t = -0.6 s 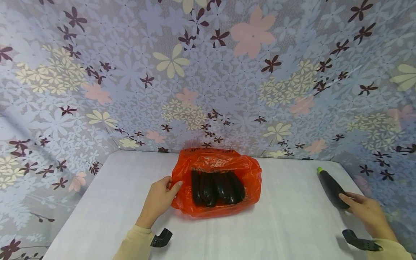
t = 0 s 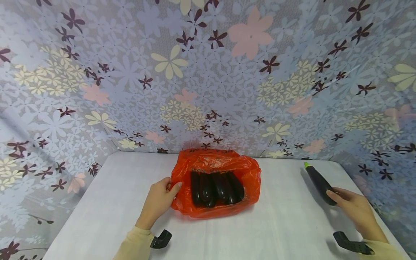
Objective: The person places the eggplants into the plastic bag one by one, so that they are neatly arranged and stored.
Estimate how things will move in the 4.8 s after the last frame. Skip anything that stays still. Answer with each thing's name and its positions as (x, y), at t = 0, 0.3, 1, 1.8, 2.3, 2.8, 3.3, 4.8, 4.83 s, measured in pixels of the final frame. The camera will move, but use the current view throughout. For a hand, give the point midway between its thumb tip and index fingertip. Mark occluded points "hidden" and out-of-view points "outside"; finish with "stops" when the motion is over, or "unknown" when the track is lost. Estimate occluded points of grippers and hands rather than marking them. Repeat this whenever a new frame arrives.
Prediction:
dark purple eggplant with green stem: (321, 185) (315, 183) (303, 182) (286, 184) (276, 189) (262, 194) (253, 195) (241, 193) (241, 193)
right hand: (336, 186) (329, 186) (317, 187) (299, 190) (289, 194) (276, 199) (268, 200) (252, 199) (252, 198)

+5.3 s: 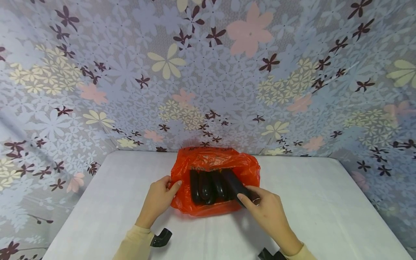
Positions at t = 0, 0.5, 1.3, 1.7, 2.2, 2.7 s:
dark purple eggplant with green stem: (237, 188) (234, 183) stops
right hand: (245, 190) (243, 188) (239, 184) (239, 185) (239, 183) (243, 182)

